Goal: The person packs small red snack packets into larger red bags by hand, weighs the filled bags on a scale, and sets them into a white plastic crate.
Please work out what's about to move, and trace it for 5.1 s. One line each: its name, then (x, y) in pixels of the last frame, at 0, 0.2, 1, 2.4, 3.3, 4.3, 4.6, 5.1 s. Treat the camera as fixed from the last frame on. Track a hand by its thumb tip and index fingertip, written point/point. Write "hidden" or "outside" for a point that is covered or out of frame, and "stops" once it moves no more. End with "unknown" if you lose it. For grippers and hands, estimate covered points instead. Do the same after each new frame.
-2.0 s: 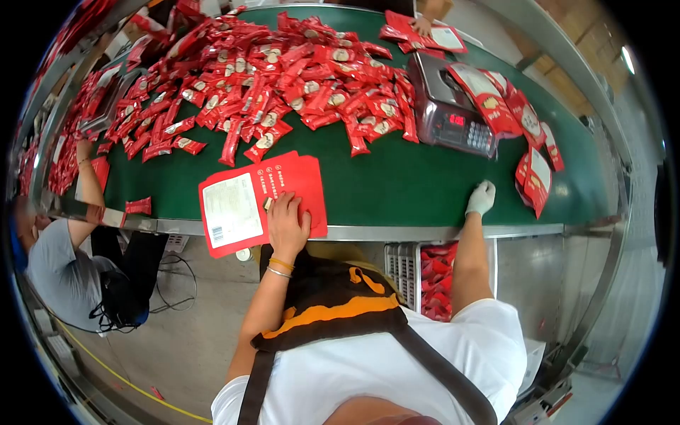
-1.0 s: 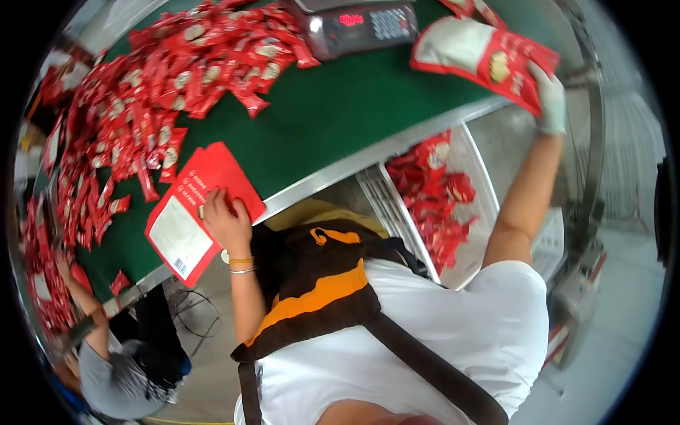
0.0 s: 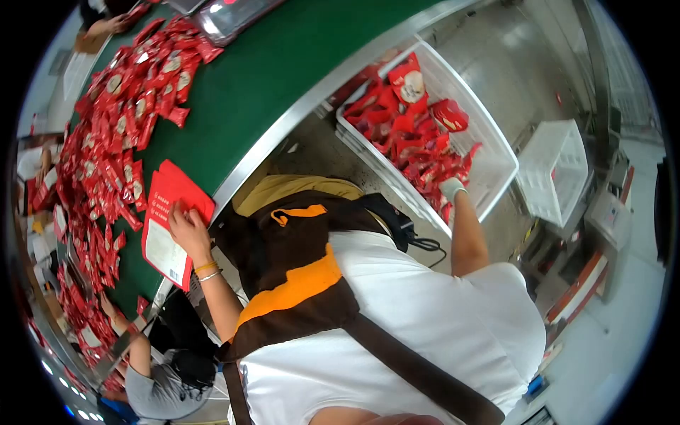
filled red snack bag: (453, 174) (429, 124) hidden hidden hidden hidden hidden hidden
large red bag with white label: (170, 232) (170, 232) (168, 232) (170, 231) (172, 218) (184, 211) stops
small red snack packet: hidden hidden (179, 111) (178, 143) hidden hidden hidden hidden
left hand: (191, 206)/(179, 198) (199, 209)/(183, 197) (184, 207)/(177, 202) (175, 208)/(167, 208) (152, 206)/(153, 203) (156, 214)/(140, 212) stops
right hand: (442, 189)/(443, 188) (417, 126)/(415, 129) (134, 113)/(134, 81) (187, 161)/(165, 144) (178, 213)/(169, 213) (173, 187)/(171, 182) (143, 144)/(123, 128) (179, 127)/(161, 113)

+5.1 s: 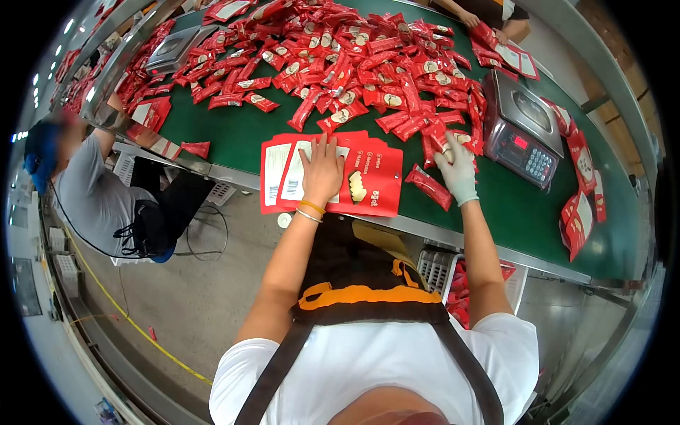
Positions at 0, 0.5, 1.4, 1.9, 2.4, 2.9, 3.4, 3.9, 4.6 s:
small red snack packet: (429, 187) (429, 187) (429, 187) (429, 187) (429, 187) (429, 187) (421, 198) hidden hidden
small red snack packet: (342, 116) (342, 116) (342, 116) (342, 116) (289, 102) (405, 138) (428, 181) hidden hidden
right hand: (435, 157)/(440, 135) (394, 105)/(388, 78) (368, 180)/(360, 163) (402, 135)/(403, 138) (302, 101)/(289, 95) (418, 157)/(421, 123) (427, 206)/(432, 182) (400, 184)/(394, 165) (378, 180)/(371, 165)

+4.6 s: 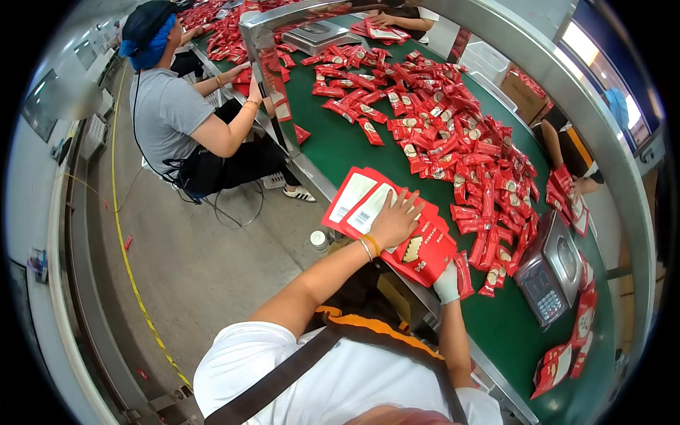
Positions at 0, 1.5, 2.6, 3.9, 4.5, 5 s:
large red bag with white label: (402, 234) (403, 235) (401, 221) (566, 268) stops
left hand: (414, 218)/(419, 198) (417, 222)/(421, 201) (445, 225)/(443, 219) (424, 267)/(430, 252) stops
right hand: (431, 253)/(431, 238) (413, 244)/(412, 229) (454, 247)/(465, 235) (529, 340)/(523, 331) (522, 329)/(517, 326) (535, 320)/(532, 318)

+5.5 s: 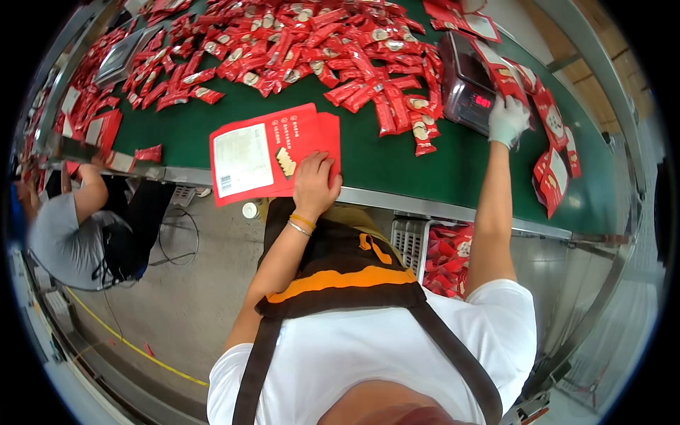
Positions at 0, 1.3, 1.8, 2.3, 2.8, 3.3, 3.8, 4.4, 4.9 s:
large red bag with white label: (501, 74) (296, 165) (292, 163) stops
handful of small red snack packets: hidden hidden hidden (365, 56) (375, 48) (351, 62) (349, 81) hidden hidden
left hand: (336, 171)/(331, 158) (272, 151)/(265, 128) (276, 153)/(271, 131) (278, 153)/(274, 130) unknown
right hand: (498, 92)/(503, 92) (324, 160)/(313, 145) (334, 158)/(325, 145) (366, 68)/(367, 49) (372, 55)/(386, 48) (358, 68)/(366, 57) (355, 87)/(356, 69) (320, 154)/(315, 142) (305, 168)/(296, 154)

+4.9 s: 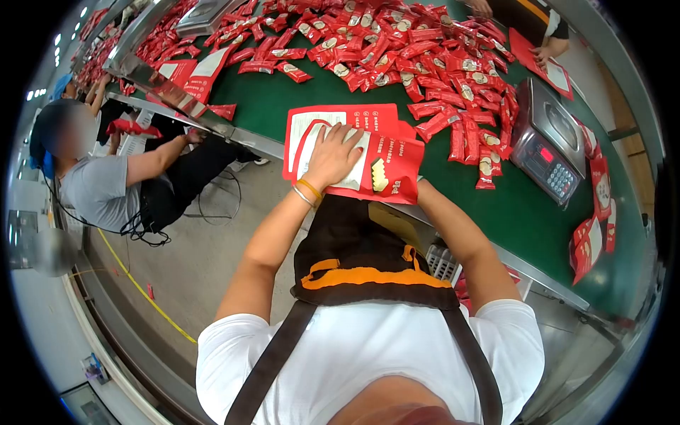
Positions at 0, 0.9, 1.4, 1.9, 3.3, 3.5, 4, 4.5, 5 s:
large red bag with white label: (359, 163) (415, 144) (564, 140) (566, 143) (487, 377) (444, 380) (431, 356) hidden hidden
handful of small red snack packets: hidden hidden (470, 147) (470, 147) (470, 147) (470, 147) (470, 147) (470, 147) (441, 152)
left hand: (361, 146)/(362, 127) (443, 143)/(448, 126) (409, 177)/(410, 159) (408, 177)/(408, 161) (409, 178)/(410, 165) (408, 177)/(410, 164) (405, 178)/(408, 164) (391, 181)/(396, 161) (393, 154)/(388, 143)
right hand: (374, 170)/(368, 155) (449, 151)/(449, 138) (578, 160)/(569, 155) (550, 224)/(539, 210) (494, 378)/(493, 385) (450, 379)/(448, 383) (444, 338)/(438, 349) (490, 207)/(498, 198) (440, 164)/(442, 140)

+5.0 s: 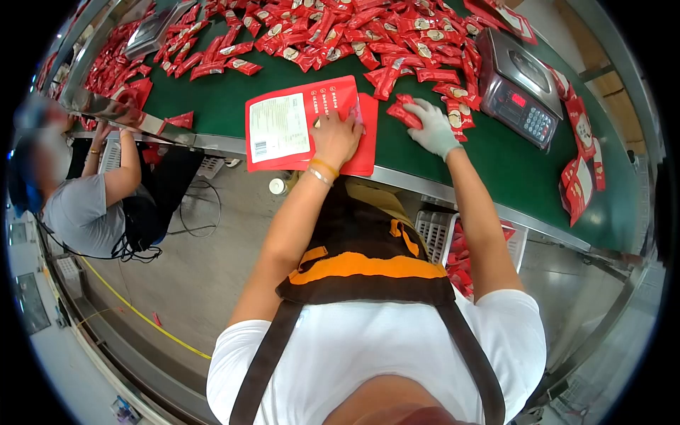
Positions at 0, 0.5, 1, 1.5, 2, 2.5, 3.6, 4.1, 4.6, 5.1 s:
large red bag with white label: (302, 122) (305, 122) (306, 121) (337, 128) (338, 134) (336, 134) (336, 130) (336, 130) (335, 132) (327, 126)
handful of small red snack packets: hidden hidden (396, 82) (396, 82) (396, 82) (396, 82) (421, 112) (415, 110) hidden hidden
small red snack packet: hidden hidden hidden hidden hidden hidden hidden (451, 100) (451, 100) (422, 106)
left hand: (358, 124)/(350, 114) (352, 129)/(349, 109) (356, 130)/(352, 130) (393, 145)/(389, 146) (339, 104)/(337, 101) (330, 112)/(324, 89) (328, 111)/(323, 94) (327, 109)/(321, 93) (327, 109)/(319, 91) (320, 109)/(311, 90)
right hand: (409, 126)/(407, 101) (427, 117)/(429, 101) (406, 142)/(404, 117) (368, 143)/(360, 130) (350, 138)/(344, 129) (355, 141)/(350, 136) (429, 110)/(436, 92) (421, 128)/(424, 105) (402, 134)/(393, 114) (434, 117)/(430, 94)

